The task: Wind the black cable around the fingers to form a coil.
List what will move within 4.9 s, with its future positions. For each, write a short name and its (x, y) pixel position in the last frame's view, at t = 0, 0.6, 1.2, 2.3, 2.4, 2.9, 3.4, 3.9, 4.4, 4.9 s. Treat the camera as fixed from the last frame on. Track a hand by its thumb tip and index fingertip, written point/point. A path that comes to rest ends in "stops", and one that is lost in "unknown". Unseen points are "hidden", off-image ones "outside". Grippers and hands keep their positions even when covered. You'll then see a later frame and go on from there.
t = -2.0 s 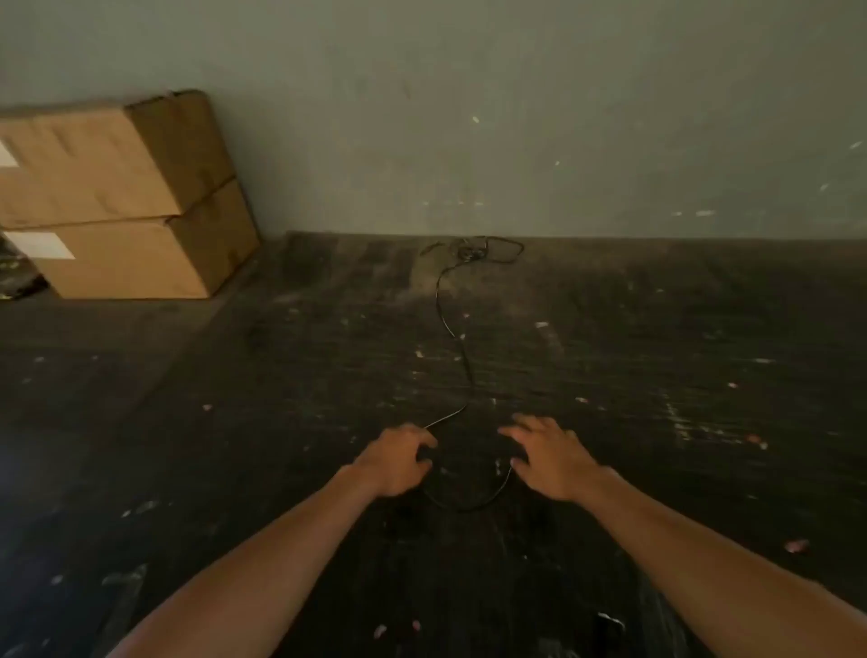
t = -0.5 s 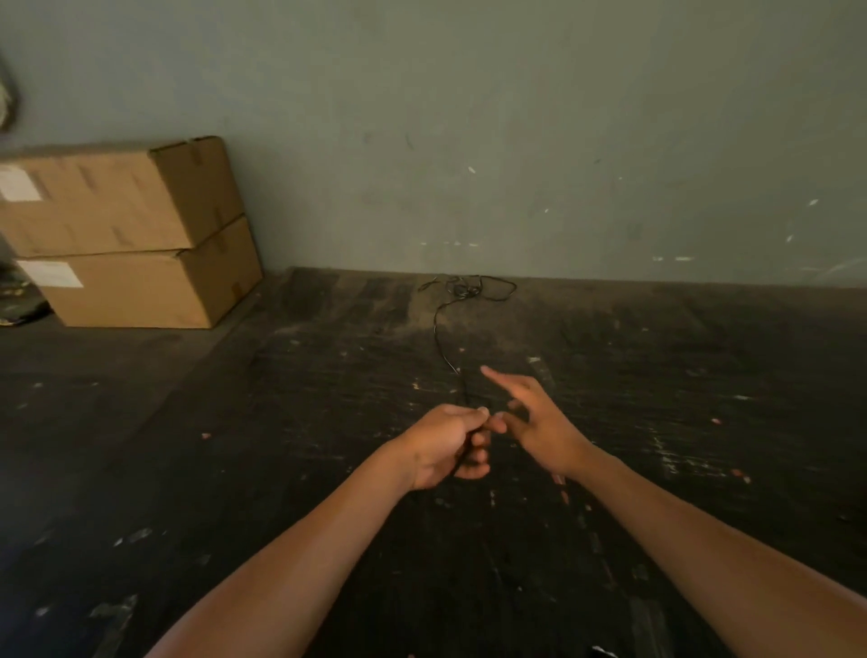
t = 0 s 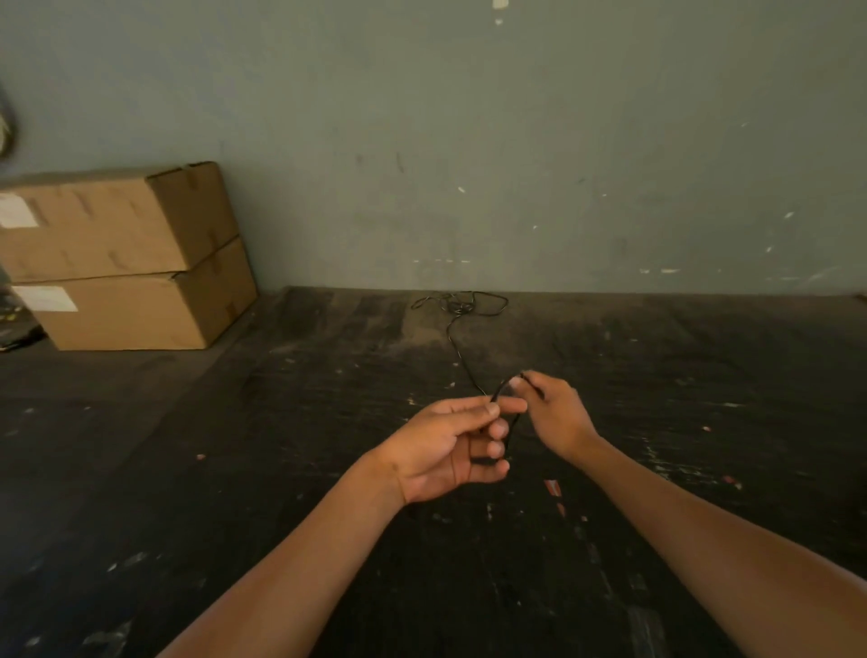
black cable: (496, 393) (475, 359) (464, 399) (478, 377) (480, 355) (449, 353) (465, 401) (473, 374) (446, 319) (432, 353)
left hand: (500, 411)/(528, 408) (470, 331)/(497, 313) (463, 364)/(479, 347) (486, 333)/(526, 306) (488, 311)/(529, 285) (454, 302)/(478, 281) (477, 364)/(508, 354) (490, 336)/(532, 315) (450, 275)/(483, 251) (439, 313)/(463, 295)
right hand: (514, 381)/(502, 392) (482, 419)/(470, 439) (473, 391)/(470, 401) (515, 354)/(511, 368) (507, 387)/(501, 404) (453, 442)/(458, 469) (500, 321)/(508, 320) (517, 344)/(509, 356) (448, 412)/(444, 436) (449, 372)/(468, 384)

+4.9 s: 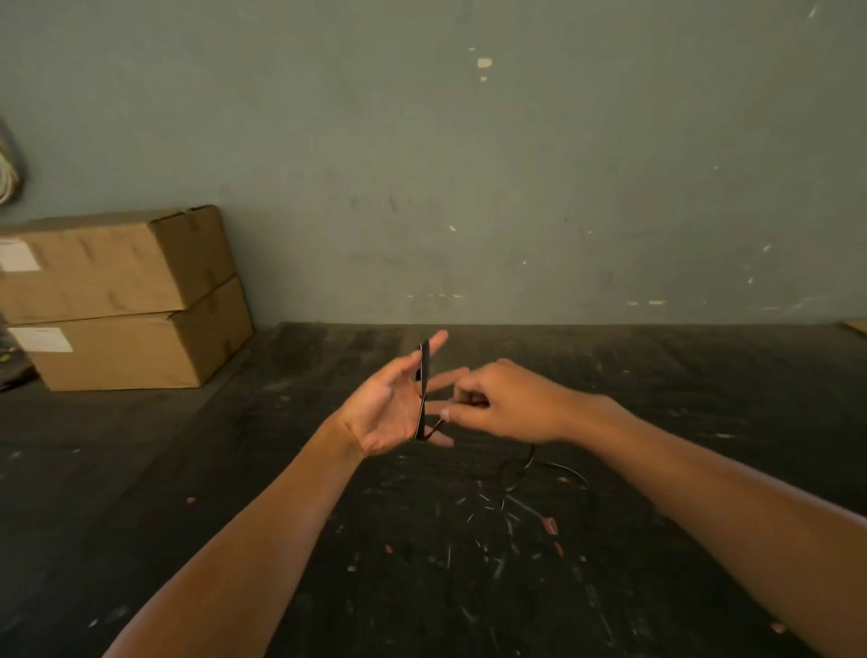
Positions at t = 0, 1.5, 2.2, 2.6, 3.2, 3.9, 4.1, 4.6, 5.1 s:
black cable: (423, 393) (415, 408) (407, 344) (409, 376) (441, 427) (421, 337) (404, 319) (407, 359) (438, 421)
left hand: (429, 353)/(453, 335) (424, 369)/(458, 347) (407, 306)/(434, 282) (416, 341)/(438, 324) (457, 392)/(492, 381) (424, 300)/(464, 273) (395, 284)/(417, 258) (403, 327)/(417, 308) (455, 394)/(479, 390)
right hand: (440, 412)/(458, 425) (447, 301)/(443, 302) (412, 466)/(404, 485) (450, 419)/(457, 426) (477, 327)/(479, 323) (443, 430)/(448, 435) (431, 441)/(425, 443) (438, 453)/(454, 461) (478, 362)/(477, 352)

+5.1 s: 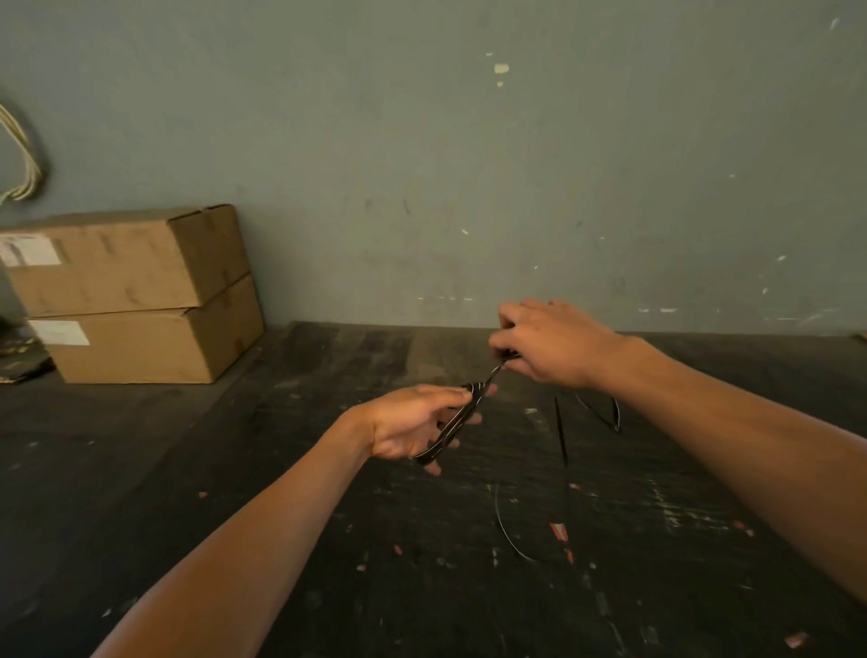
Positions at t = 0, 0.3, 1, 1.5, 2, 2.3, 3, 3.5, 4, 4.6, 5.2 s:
black cable: (454, 423) (456, 444) (421, 369) (394, 346) (435, 367) (399, 362) (417, 344) (432, 358) (439, 344) (424, 400) (444, 386)
left hand: (471, 397)/(495, 393) (478, 416)/(507, 426) (426, 334)/(461, 322) (400, 314)/(431, 295) (438, 330)/(469, 321) (402, 326)/(432, 313) (419, 308)/(439, 291) (438, 324)/(469, 310) (443, 310)/(477, 291) (431, 365)/(455, 362) (455, 354)/(497, 342)
right hand: (495, 365)/(494, 356) (499, 368)/(488, 351) (521, 335)/(501, 365) (591, 347)/(599, 366) (469, 378)/(457, 354) (521, 364)/(511, 383) (497, 384)/(483, 331) (456, 376)/(439, 385) (460, 407)/(450, 417) (444, 379)/(453, 387) (485, 352)/(480, 364)

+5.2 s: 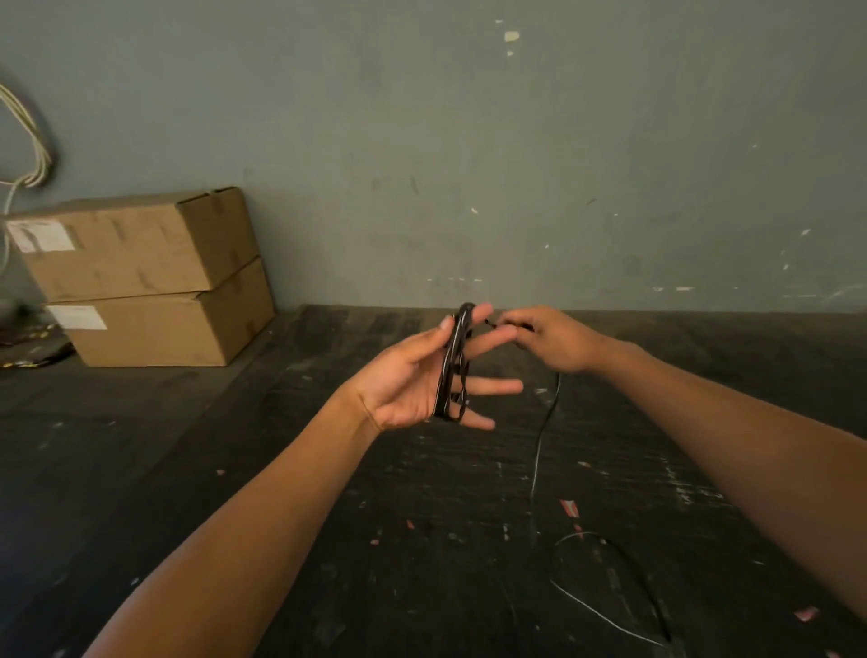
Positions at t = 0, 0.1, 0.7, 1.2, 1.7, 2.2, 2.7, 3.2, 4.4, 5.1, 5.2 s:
black cable: (454, 364) (455, 350) (432, 310) (459, 382) (459, 399) (444, 325) (418, 325) (442, 377) (448, 327) (471, 389) (473, 389)
left hand: (465, 330)/(508, 319) (462, 314)/(505, 300) (421, 273)/(448, 256) (470, 355)/(490, 353) (469, 365)/(501, 361) (443, 285)/(488, 269) (416, 288)/(447, 274) (457, 345)/(489, 340) (450, 290)/(492, 277) (489, 356)/(524, 353) (491, 354)/(529, 352)
right hand: (495, 330)/(490, 342) (494, 341)/(487, 357) (445, 405)/(435, 425) (477, 353)/(486, 358) (484, 309)/(487, 314) (477, 378)/(474, 398) (432, 395)/(433, 425) (469, 291)/(479, 309) (436, 436)/(447, 458) (506, 322)/(503, 321) (509, 319)/(505, 320)

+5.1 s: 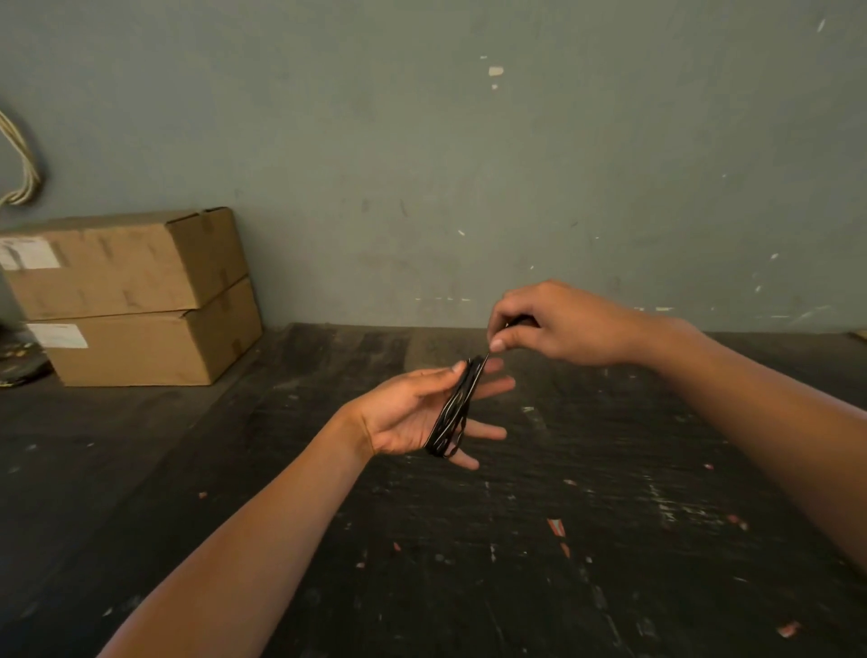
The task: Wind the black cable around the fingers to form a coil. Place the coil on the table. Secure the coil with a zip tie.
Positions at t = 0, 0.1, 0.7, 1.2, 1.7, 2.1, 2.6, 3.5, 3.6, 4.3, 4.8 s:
black cable: (457, 407) (458, 407) (457, 377) (449, 388) (501, 483) (524, 551) (538, 656) (519, 647) (517, 646) outside (514, 609)
black binder clip: hidden hidden hidden hidden outside outside outside outside outside (544, 616) (512, 564)
left hand: (474, 375)/(508, 372) (476, 373)/(513, 371) (433, 323)/(458, 349) (416, 340)/(424, 368) (477, 443)/(492, 457) (495, 511)/(506, 514) (523, 603)/(525, 610) (503, 596)/(504, 599) (505, 596)/(506, 598) (531, 587)/(531, 612) (493, 547)/(498, 563)
right hand: (489, 342)/(488, 341) (493, 339)/(489, 340) (488, 338)/(487, 328) (468, 375)/(468, 361) (498, 447)/(489, 445) (526, 520)/(517, 504) (558, 594)/(551, 600) outside outside (545, 605)/(537, 597) (532, 584)/(525, 573)

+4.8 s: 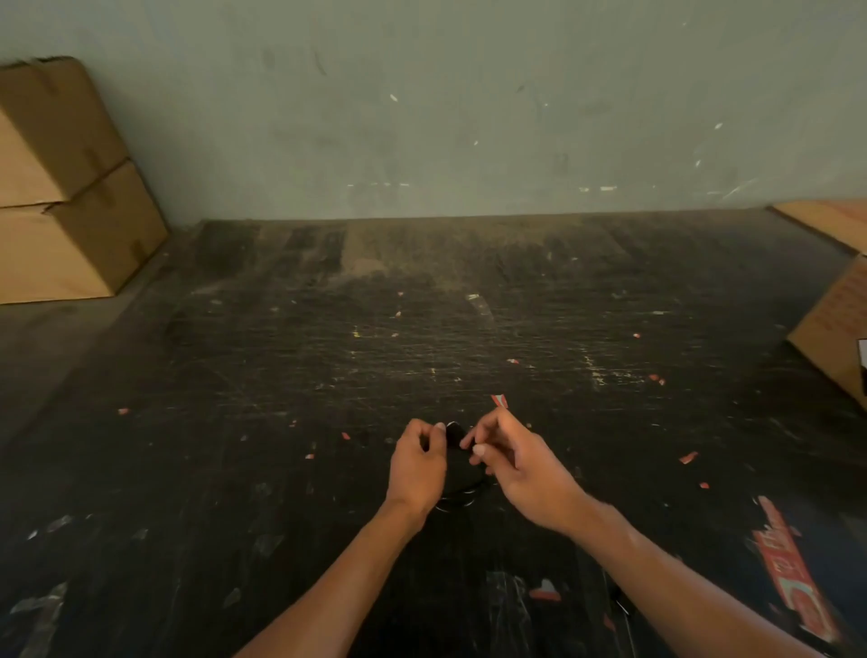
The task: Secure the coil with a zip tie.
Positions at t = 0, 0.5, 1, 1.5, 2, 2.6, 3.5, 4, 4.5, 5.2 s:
black cable: (461, 475) (464, 447) (464, 443) (468, 451) (464, 466) (470, 475) (475, 431) (492, 450) (534, 489) (520, 496)
black binder clip: (455, 436) (456, 416) (457, 432) (453, 420) (457, 432) (465, 443) (516, 421) (537, 471) (562, 528) (522, 524)
black binder clip: (620, 601) (620, 601) (620, 601) (620, 601) (620, 601) (620, 601) (620, 601) (620, 601) (634, 598) (553, 464)
left hand: (438, 425)/(444, 438) (441, 407)/(444, 419) (437, 415)/(442, 417) (449, 429)/(444, 421) (449, 434)/(451, 439) (459, 448)/(464, 452) (454, 437)/(453, 421) (462, 426)/(475, 416) (516, 452)/(538, 441) (508, 452)/(536, 462)
right hand: (476, 451)/(469, 442) (467, 434)/(463, 430) (457, 451)/(455, 456) (466, 453)/(457, 438) (472, 446)/(469, 436) (474, 446)/(469, 437) (517, 422)/(514, 411) (537, 475)/(533, 462) (633, 577)/(642, 579) (560, 469)/(560, 457)

